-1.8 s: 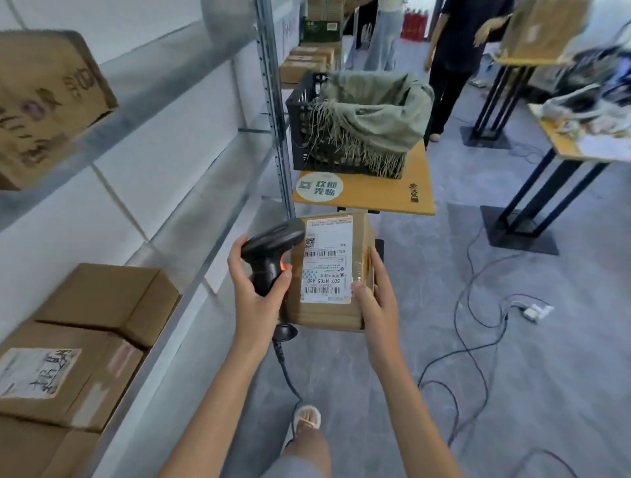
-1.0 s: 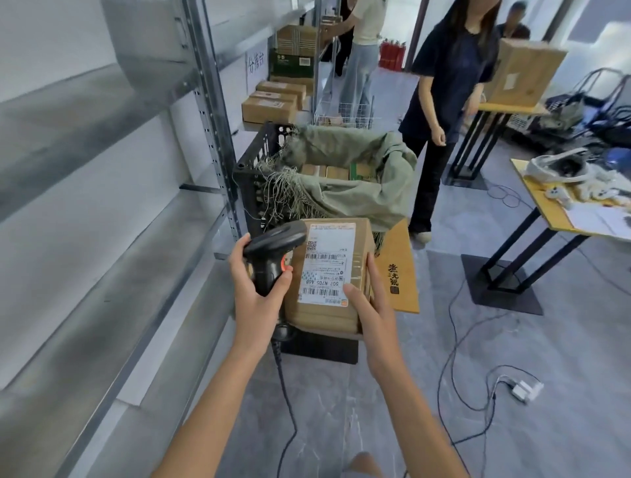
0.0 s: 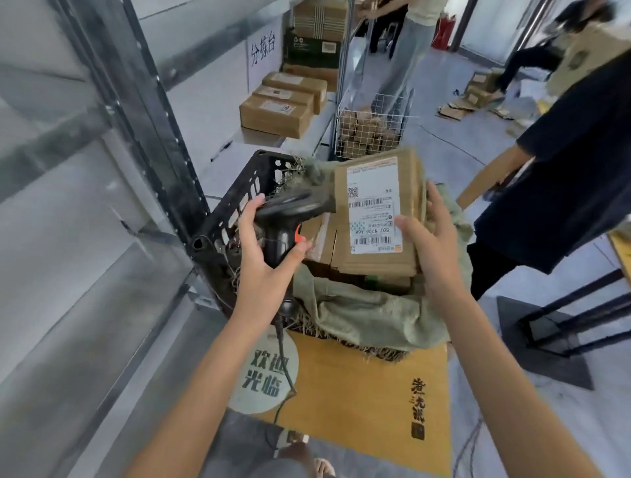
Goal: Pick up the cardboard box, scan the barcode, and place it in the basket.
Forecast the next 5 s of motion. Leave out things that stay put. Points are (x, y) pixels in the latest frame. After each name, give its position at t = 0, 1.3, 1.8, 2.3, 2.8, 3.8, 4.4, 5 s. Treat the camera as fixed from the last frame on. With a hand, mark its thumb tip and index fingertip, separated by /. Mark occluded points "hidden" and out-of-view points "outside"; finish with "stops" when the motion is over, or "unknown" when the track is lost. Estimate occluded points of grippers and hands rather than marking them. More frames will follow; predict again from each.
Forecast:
black handheld barcode scanner: (284, 222) (275, 204) (276, 207) (273, 208) (274, 210) (273, 188) (43, 352) hidden
small cardboard box with printed shipping label: (379, 214) (318, 246) (321, 261) (320, 267) (322, 283) (333, 276) (333, 276) hidden
left hand: (309, 242)/(269, 193) (289, 222)/(257, 189) (293, 222)/(260, 191) (292, 222)/(257, 194) (291, 226)/(257, 200) (287, 211)/(258, 167) (110, 358)/outside unknown
right hand: (396, 217)/(425, 180) (323, 276)/(310, 232) (327, 288)/(306, 250) (316, 270)/(303, 259) (315, 294)/(301, 278) (319, 234)/(311, 210) (164, 305)/(140, 252) unknown

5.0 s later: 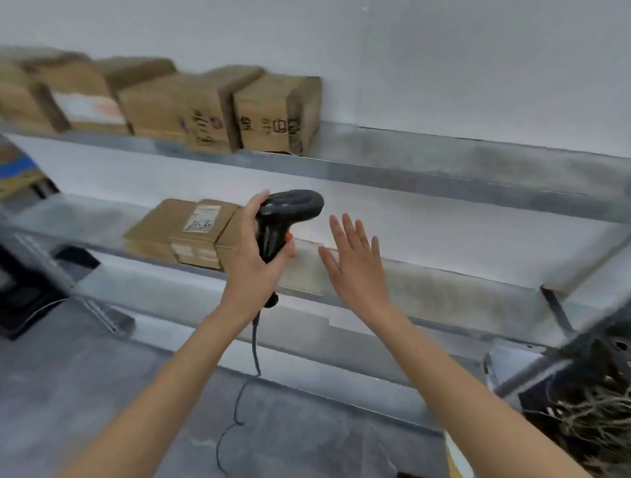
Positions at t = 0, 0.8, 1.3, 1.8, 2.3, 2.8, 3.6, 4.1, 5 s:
black handheld barcode scanner: (281, 217) (28, 209) (66, 198) (78, 199) (101, 204) (97, 201) (92, 199) (82, 197) (57, 189)
flat cardboard box with handwritten 3324 label: (158, 230) (158, 230) (158, 230) (158, 230) (166, 238) (169, 233) (152, 219) (153, 218) (127, 213)
left hand: (292, 241)/(270, 189) (49, 230)/(4, 192) (81, 216)/(48, 182) (90, 217)/(66, 185) (106, 215)/(96, 194) (104, 212)/(90, 190) (100, 212)/(82, 189) (91, 210)/(72, 187) (66, 204)/(44, 176)
right hand: (323, 246)/(333, 215) (124, 233)/(140, 212) (134, 221)/(151, 207) (138, 226)/(170, 213) (137, 226)/(175, 214) (146, 217)/(179, 211) (140, 205)/(161, 193) (138, 214)/(157, 199) (115, 222)/(143, 208)

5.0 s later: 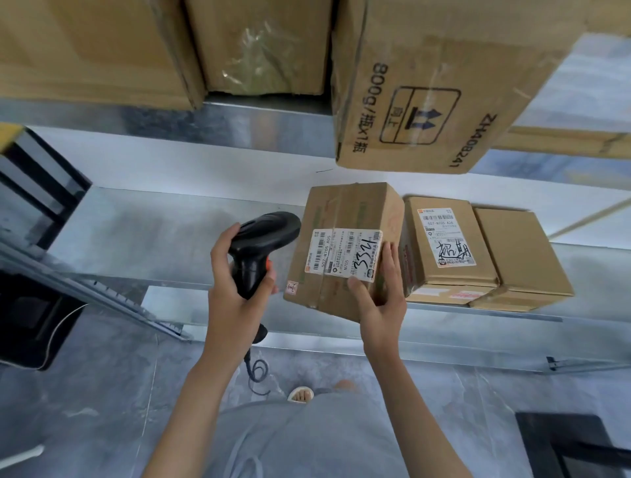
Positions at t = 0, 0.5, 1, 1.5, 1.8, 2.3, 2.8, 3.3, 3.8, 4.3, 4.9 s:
black handheld barcode scanner: (258, 243) (272, 242) (290, 249) (291, 248) (285, 252) (278, 248) (404, 209) outside outside outside outside
flat cardboard box with handwritten 3324 label: (344, 250) (347, 243) (343, 251) (344, 254) (341, 253) (339, 253) (459, 252) outside outside outside outside
left hand: (272, 266)/(241, 226) (271, 269)/(265, 220) (271, 274)/(286, 233) (272, 275)/(286, 231) (264, 282)/(284, 240) (266, 276)/(276, 234) (386, 243)/(400, 180) outside outside outside outside
right hand: (353, 279)/(384, 244) (367, 263)/(386, 225) (363, 265)/(370, 220) (364, 267)/(370, 223) (364, 267)/(370, 221) (361, 266)/(371, 220) (502, 271)/(525, 227) outside outside outside outside

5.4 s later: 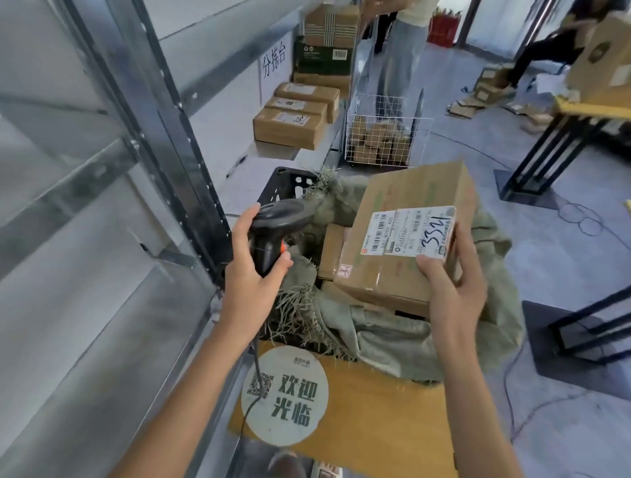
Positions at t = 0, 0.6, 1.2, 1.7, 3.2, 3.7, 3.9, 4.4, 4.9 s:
black handheld barcode scanner: (275, 225) (309, 230) (270, 212) (258, 211) (274, 233) (259, 228) (257, 227) (248, 218) (249, 217)
flat cardboard box with handwritten 3324 label: (406, 237) (370, 242) (328, 228) (316, 214) (322, 229) (327, 221) (317, 220) (309, 217) (310, 218)
left hand: (285, 256)/(260, 208) (321, 260)/(305, 208) (283, 238)/(258, 195) (272, 236)/(245, 199) (281, 262)/(264, 215) (267, 260)/(251, 208) (264, 260)/(247, 208) (257, 251)/(237, 199) (257, 251)/(239, 199)
right hand: (424, 258)/(461, 221) (367, 259)/(398, 227) (316, 239)/(337, 210) (302, 223)/(323, 196) (322, 237)/(349, 217) (316, 239)/(340, 209) (303, 231)/(326, 203) (290, 222)/(317, 199) (286, 229)/(312, 206)

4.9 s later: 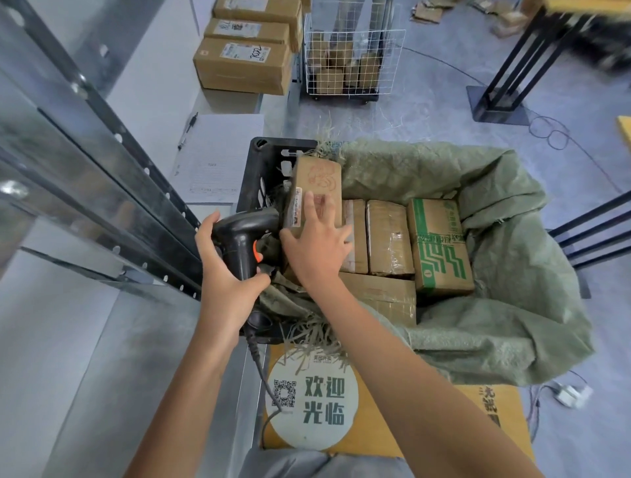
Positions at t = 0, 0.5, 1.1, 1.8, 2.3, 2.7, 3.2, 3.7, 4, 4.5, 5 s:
black handheld barcode scanner: (242, 233) (244, 234) (250, 230) (260, 248) hidden hidden hidden hidden hidden hidden hidden
flat cardboard box with handwritten 3324 label: (314, 210) (311, 219) (308, 221) (337, 259) (337, 259) hidden hidden hidden hidden hidden hidden
left hand: (262, 274)/(223, 213) (263, 279)/(224, 215) (269, 275)/(233, 211) (289, 288)/(230, 225) unknown
right hand: (286, 228)/(313, 191) (277, 229)/(298, 198) (278, 234)/(295, 204) (323, 226)/(327, 189) outside/(137, 428) unknown

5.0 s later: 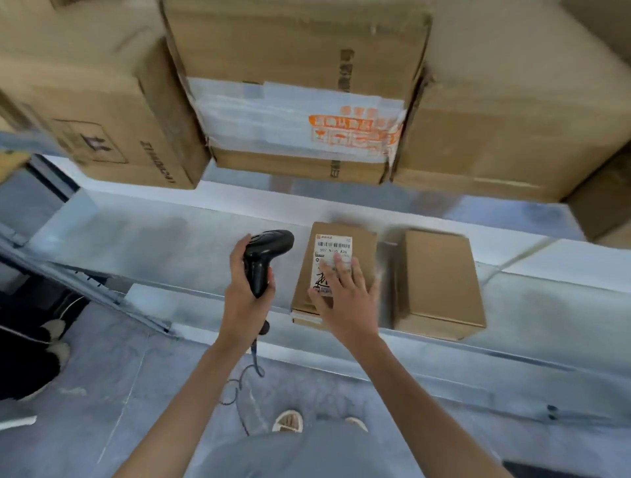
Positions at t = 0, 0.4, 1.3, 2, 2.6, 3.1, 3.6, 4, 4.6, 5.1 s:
black handheld barcode scanner: (263, 251) (258, 265) (216, 277) (190, 269) (188, 259) (186, 261) (185, 261) (218, 252) (464, 285) outside
cardboard box with handwritten Chinese characters on label: (335, 274) (312, 286) (269, 272) (258, 271) (286, 273) (284, 273) (286, 274) (316, 273) (538, 345) outside
left hand: (270, 274)/(252, 236) (267, 292)/(244, 250) (232, 293)/(199, 265) (210, 292)/(172, 258) (205, 291)/(167, 241) (202, 294)/(165, 243) (201, 293)/(165, 242) (228, 286)/(201, 233) (443, 324)/(472, 268) outside
right hand: (311, 287)/(322, 260) (305, 288)/(326, 259) (250, 259)/(278, 228) (242, 270)/(273, 234) (277, 286)/(316, 251) (276, 286)/(315, 252) (278, 287)/(317, 253) (315, 287)/(358, 253) (584, 387)/outside outside

